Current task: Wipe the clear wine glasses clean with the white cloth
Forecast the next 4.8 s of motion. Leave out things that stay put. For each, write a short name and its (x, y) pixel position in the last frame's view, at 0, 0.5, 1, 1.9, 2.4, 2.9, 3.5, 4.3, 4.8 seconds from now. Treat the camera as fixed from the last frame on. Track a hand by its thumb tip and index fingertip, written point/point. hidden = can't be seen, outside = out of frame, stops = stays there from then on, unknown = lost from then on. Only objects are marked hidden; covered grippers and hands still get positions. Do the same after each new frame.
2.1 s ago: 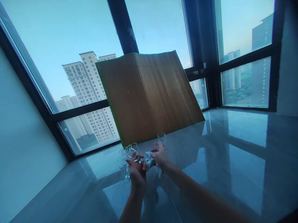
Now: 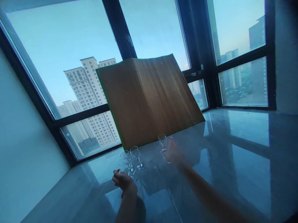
white cloth: (169, 142) (177, 136) (145, 164) (150, 154) (149, 158) (147, 160) (146, 163) (143, 164) (144, 167)
clear wine glass: (125, 167) (124, 168) (135, 168) (141, 163) (140, 163) (140, 163) (141, 166) stops
right hand: (165, 150)/(170, 138) (180, 135)/(183, 123) (149, 168)/(146, 152) (153, 159)/(150, 149) (149, 163)/(148, 150) (149, 159)/(147, 149) (149, 161)/(145, 149) (149, 161)/(144, 155) (147, 175)/(139, 157)

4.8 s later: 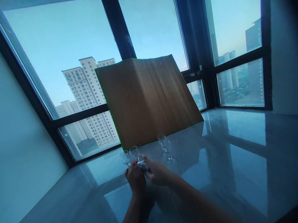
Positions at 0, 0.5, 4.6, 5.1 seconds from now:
white cloth: (144, 166) (144, 165) (145, 159) (151, 152)
clear wine glass: (140, 165) (140, 166) (154, 145) (154, 145)
right hand: (146, 174)/(138, 156) (143, 169)/(139, 155) (150, 163)/(142, 152) (156, 155)/(152, 147)

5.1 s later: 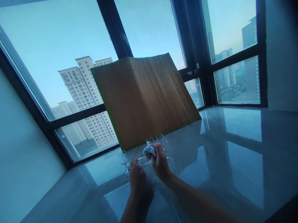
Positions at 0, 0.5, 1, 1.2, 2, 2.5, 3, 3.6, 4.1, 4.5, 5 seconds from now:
white cloth: (149, 152) (146, 156) (147, 155) (146, 158) (144, 161) (142, 163) (144, 166) (144, 163) (146, 161) (147, 155) (147, 157)
right hand: (154, 155)/(149, 147) (148, 153)/(146, 154) (151, 157)/(148, 148) (148, 160)/(145, 151) (149, 159)/(144, 148) (149, 165)/(141, 152) (146, 164)/(142, 153) (142, 163)/(142, 154) (144, 156)/(144, 153) (148, 151)/(148, 147) (149, 156)/(148, 148)

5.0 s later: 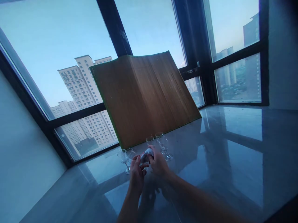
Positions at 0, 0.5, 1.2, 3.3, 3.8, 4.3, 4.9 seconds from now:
white cloth: (147, 155) (147, 160) (148, 158) (144, 159) (141, 167) (141, 178) (140, 188)
clear wine glass: (138, 159) (139, 160) (140, 159) (143, 165) (142, 159) stops
left hand: (141, 156)/(139, 156) (139, 155)/(139, 154) (138, 155)/(140, 152) (149, 163)/(147, 165) (142, 166)/(140, 166) (128, 166)/(120, 164) (131, 164)/(125, 160)
right hand: (149, 155)/(147, 147) (149, 160)/(148, 153) (152, 158)/(150, 151) (148, 155)/(147, 149) (145, 165)/(142, 159) unknown

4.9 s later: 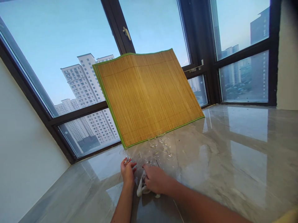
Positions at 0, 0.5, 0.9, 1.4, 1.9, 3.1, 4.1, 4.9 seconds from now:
white cloth: (142, 186) (142, 184) (148, 175) (149, 171) (141, 161) (143, 156) (141, 157) (143, 159)
clear wine glass: (127, 159) (127, 158) (128, 158) (129, 158) hidden (136, 160) (134, 160) (139, 160)
right hand: (146, 178)/(142, 171) (147, 176)/(144, 171) (153, 168)/(151, 164) (153, 164)/(152, 161) (146, 163)/(141, 154) (149, 155)/(146, 151) (146, 160)/(144, 156) (147, 165)/(145, 146)

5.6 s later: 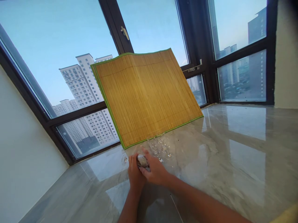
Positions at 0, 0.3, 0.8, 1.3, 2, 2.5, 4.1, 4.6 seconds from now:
clear wine glass: (137, 160) (138, 160) (139, 161) (137, 162) (139, 161) (140, 162) hidden (142, 163)
right hand: (142, 170)/(140, 148) (143, 166)/(142, 145) (143, 165)/(142, 146) (143, 173)/(138, 150) (145, 171)/(142, 146) (146, 169)/(143, 145) (148, 171)/(140, 156) (148, 159)/(144, 147)

